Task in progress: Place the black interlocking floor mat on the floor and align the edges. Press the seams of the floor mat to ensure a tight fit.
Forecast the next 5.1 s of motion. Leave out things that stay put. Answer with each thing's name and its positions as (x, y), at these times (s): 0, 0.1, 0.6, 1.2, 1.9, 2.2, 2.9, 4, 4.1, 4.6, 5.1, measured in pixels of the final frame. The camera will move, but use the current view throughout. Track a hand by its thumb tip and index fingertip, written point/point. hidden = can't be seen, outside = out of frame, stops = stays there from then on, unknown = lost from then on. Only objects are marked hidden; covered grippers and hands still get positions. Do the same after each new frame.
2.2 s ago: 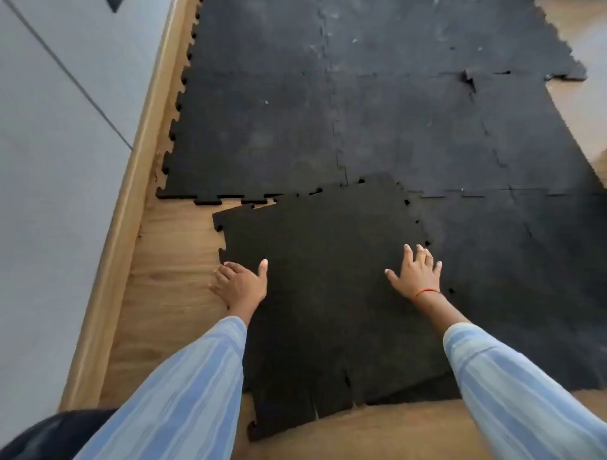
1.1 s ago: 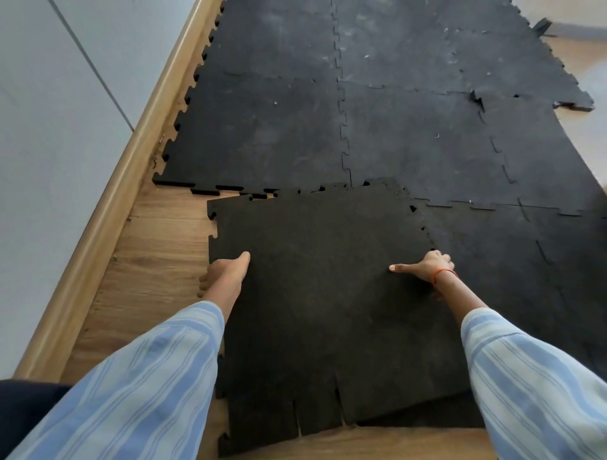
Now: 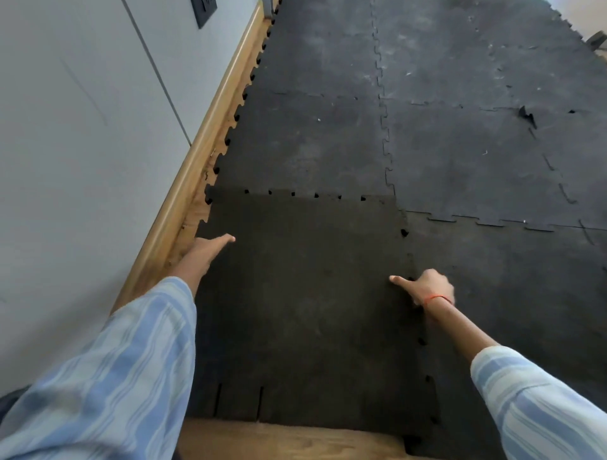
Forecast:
black interlocking floor mat: (303, 299) (305, 299) (292, 297) (297, 293) (309, 285) (305, 285) (298, 293) stops
left hand: (237, 237)/(199, 243) (253, 247)/(214, 242) (274, 305)/(261, 248) (282, 297)/(271, 251) (266, 234)/(240, 194) (259, 242)/(234, 199) (255, 247)/(234, 205) (253, 235)/(230, 187) (253, 236)/(230, 188) (254, 237)/(233, 190) (254, 237)/(232, 194)
right hand: (389, 276)/(414, 292) (391, 269)/(413, 278) (332, 320)/(358, 262) (344, 249)/(380, 214) (357, 238)/(401, 212) (351, 233)/(393, 212) (351, 244)/(401, 228) (325, 240)/(340, 200) (325, 241)/(339, 200) (293, 234)/(285, 196) (286, 239)/(278, 198)

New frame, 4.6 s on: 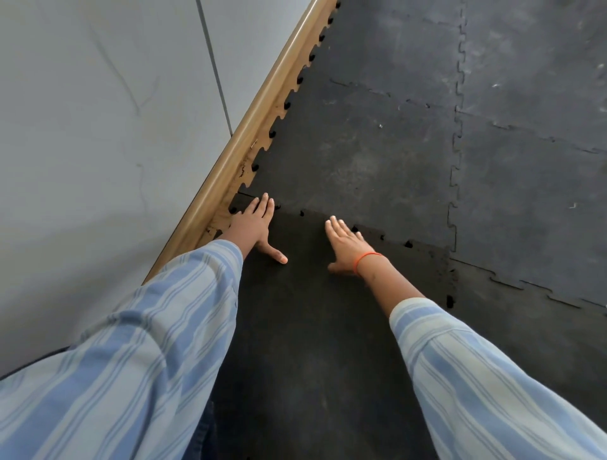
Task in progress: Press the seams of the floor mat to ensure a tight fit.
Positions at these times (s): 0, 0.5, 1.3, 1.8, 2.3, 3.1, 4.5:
black interlocking floor mat: (324, 337) (322, 337) (322, 339) (313, 334) stops
left hand: (285, 260)/(270, 198) (285, 260)/(269, 203) (286, 263)/(273, 209) (307, 243)/(314, 218) (326, 246)/(340, 222) (353, 258)/(352, 223) (345, 264)/(364, 236)
right hand: (330, 267)/(329, 219) (321, 270)/(321, 219) (303, 268)/(314, 214) (318, 271)/(325, 221) (375, 266)/(382, 229) (362, 268)/(379, 225) (356, 290)/(374, 242)

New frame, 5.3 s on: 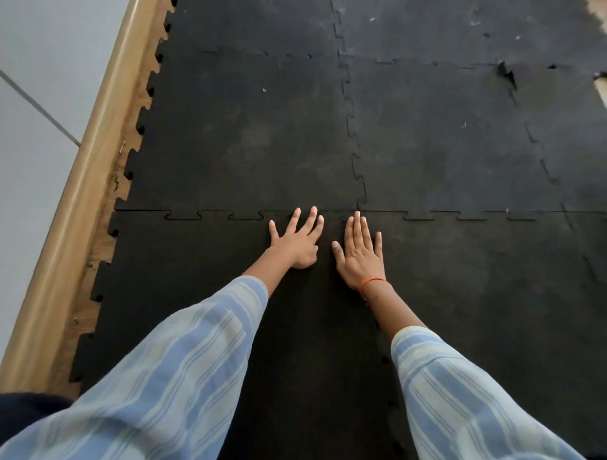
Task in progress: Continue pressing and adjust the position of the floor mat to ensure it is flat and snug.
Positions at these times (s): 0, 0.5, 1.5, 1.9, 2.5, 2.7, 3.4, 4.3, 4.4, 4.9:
black interlocking floor mat: (242, 327) (239, 338) (229, 347) (220, 350) (217, 350) (215, 348) (219, 340) (228, 343) stops
left hand: (315, 245)/(320, 217) (322, 264)/(321, 235) (322, 266)/(322, 236) (379, 347)/(353, 265) (384, 371)/(361, 276) (386, 372)/(361, 275) (389, 378)/(366, 275) (388, 332)/(372, 273) (379, 315)/(372, 271) (355, 272)/(351, 240)
right hand: (336, 242)/(352, 217) (339, 276)/(363, 252) (338, 313)/(361, 283) (449, 357)/(446, 345) (404, 360)/(425, 343) (402, 359)/(423, 344) outside/(461, 452) (374, 396)/(396, 370) (359, 393)/(386, 365) (354, 341)/(375, 313)

